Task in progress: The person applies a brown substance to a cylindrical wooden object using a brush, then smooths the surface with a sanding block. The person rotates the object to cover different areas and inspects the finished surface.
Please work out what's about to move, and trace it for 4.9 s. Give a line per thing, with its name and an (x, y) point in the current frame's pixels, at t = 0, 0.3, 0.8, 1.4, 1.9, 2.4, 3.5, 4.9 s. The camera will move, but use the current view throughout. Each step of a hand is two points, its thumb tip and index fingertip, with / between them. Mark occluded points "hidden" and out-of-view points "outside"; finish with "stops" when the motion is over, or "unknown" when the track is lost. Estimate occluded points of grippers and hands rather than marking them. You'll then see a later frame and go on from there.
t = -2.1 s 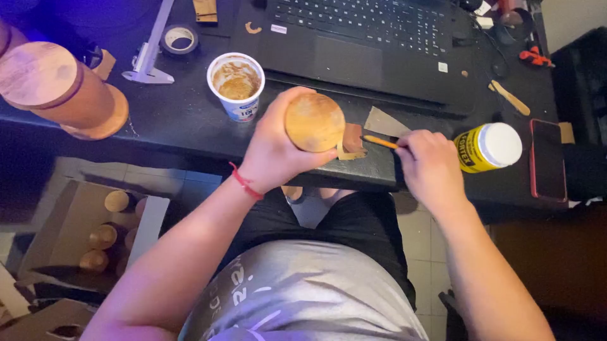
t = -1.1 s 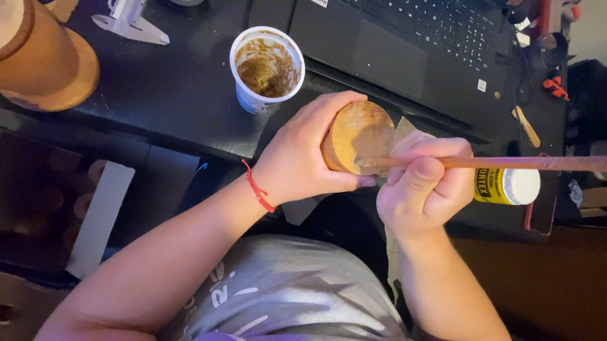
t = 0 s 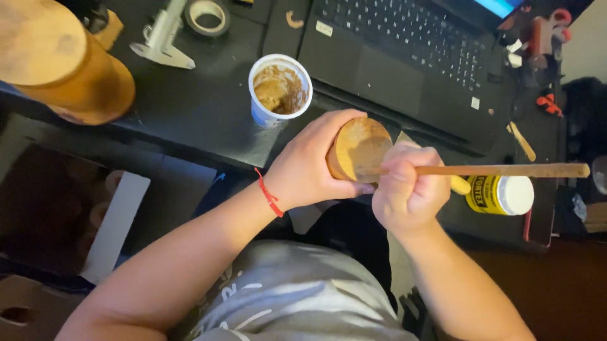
thin orange brush stick: (472, 170) (491, 161) (461, 146) (456, 151) (460, 175) (461, 178) (488, 142) (428, 124)
right hand: (404, 164)/(391, 168) (446, 153)/(422, 162) (437, 144)/(435, 141) (428, 144)/(428, 144) (422, 162)/(435, 161) (422, 168)/(437, 170) (406, 137)/(413, 138) (423, 114)/(411, 131)

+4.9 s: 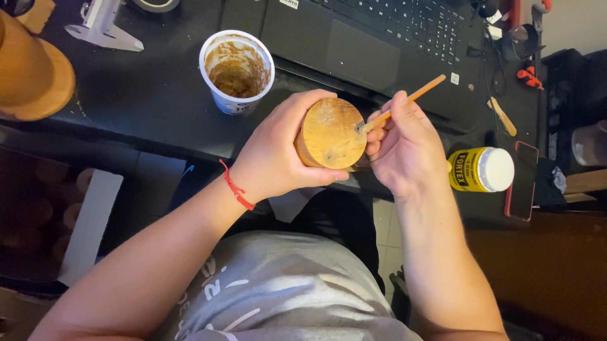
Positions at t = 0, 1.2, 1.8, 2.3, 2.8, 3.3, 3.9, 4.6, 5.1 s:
thin orange brush stick: (403, 103) (439, 110) (414, 119) (435, 121) (446, 123) (442, 132) (433, 121) (427, 116) (437, 115)
right hand: (398, 92)/(386, 111) (417, 114)/(414, 111) (403, 124)/(399, 119) (420, 127)/(418, 119) (408, 127)/(410, 125) (433, 127)/(421, 134) (408, 106)/(407, 132) (418, 107)/(410, 123) (432, 111)/(419, 115)

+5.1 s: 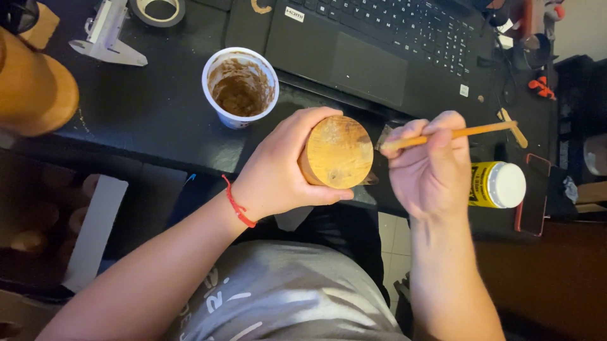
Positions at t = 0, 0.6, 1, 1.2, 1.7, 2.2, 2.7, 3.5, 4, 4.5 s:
thin orange brush stick: (446, 135) (382, 65) (363, 50) (358, 50) (405, 46) (405, 97) (408, 92) (402, 92) (395, 94) (492, 122)
right hand: (441, 131)/(427, 134) (365, 73)/(369, 86) (341, 65)/(351, 77) (339, 57)/(352, 72) (390, 52)/(389, 75) (385, 98)/(385, 105) (381, 97)/(385, 101) (379, 104)/(384, 102) (373, 108)/(376, 105) (488, 136)/(452, 133)

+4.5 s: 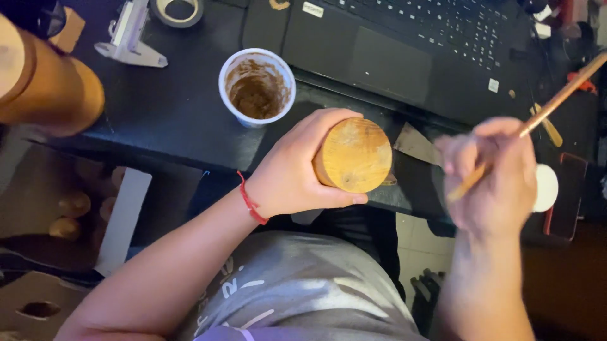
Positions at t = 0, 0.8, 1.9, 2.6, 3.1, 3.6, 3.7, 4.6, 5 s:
turned wooden cylinder: (354, 156) (204, 257) outside outside (160, 329) (191, 306) (195, 292) (318, 161) (306, 157)
thin orange brush stick: (526, 128) (333, 147) (319, 149) (319, 149) (319, 149) (323, 147) (352, 155) (438, 76) (312, 52)
reddish-brown piece of sandpaper: (391, 178) hidden outside (147, 333) (381, 176) (377, 169) stops
left hand: (364, 202)/(358, 119) (234, 284)/(187, 202) outside/(121, 288) outside/(139, 316) (208, 340)/(150, 272) (231, 329)/(178, 241) (234, 317)/(185, 233) (331, 212)/(311, 114) (269, 144)/(209, 64)
right hand: (520, 140)/(480, 135) (353, 139)/(335, 131) (186, 313)/(180, 261) (200, 302)/(180, 310) (396, 190)/(380, 182) (337, 139)/(327, 134) (372, 157)/(352, 138) (379, 86)/(401, 72) (304, 76)/(303, 69)

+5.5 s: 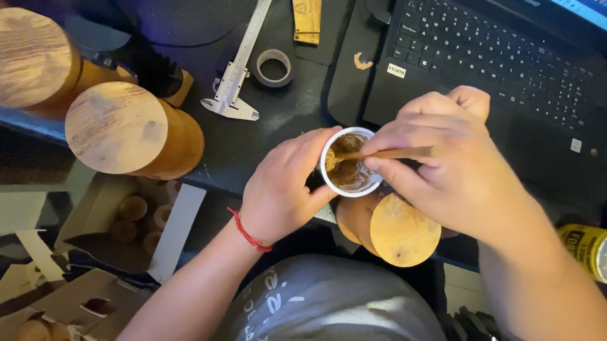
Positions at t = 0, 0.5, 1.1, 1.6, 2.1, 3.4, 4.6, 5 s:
turned wooden cylinder: (391, 225) (391, 225) (391, 225) (391, 225) (391, 225) (407, 229) stops
thin orange brush stick: (384, 153) (403, 183) (425, 177) (427, 176) (411, 172) (467, 275) (504, 302) (508, 293)
white plastic cup of brown paste: (351, 162) (354, 170) (349, 166) (349, 166) (350, 166) (343, 145) stops
left hand: (341, 179)/(341, 134) (340, 176)/(341, 140) (321, 160)/(344, 145) (322, 159)/(346, 145) (324, 162)/(346, 146) (399, 274)/(380, 159) (401, 277)/(385, 165) (401, 279)/(387, 166)
right hand: (367, 160)/(363, 154) (376, 174)/(375, 169) (397, 169)/(393, 171) (387, 170)/(386, 168) (378, 171)/(377, 169) (479, 279)/(480, 271) (505, 305)/(514, 295) (509, 295)/(516, 285)

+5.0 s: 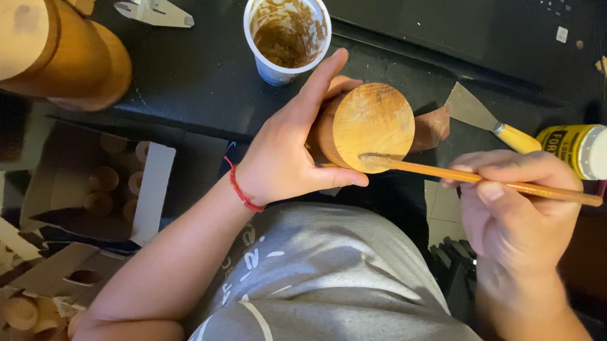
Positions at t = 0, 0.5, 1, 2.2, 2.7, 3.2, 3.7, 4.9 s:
thin orange brush stick: (479, 179) (482, 168) (487, 180) (488, 161) (487, 162) (486, 163) (487, 165) (494, 169)
right hand: (481, 188)/(488, 177) (493, 175)/(498, 166) (506, 194)/(518, 176) (492, 162)/(491, 157) (487, 164)/(492, 160) (485, 174)/(497, 164) (486, 171)/(494, 165) (494, 161)/(500, 168)

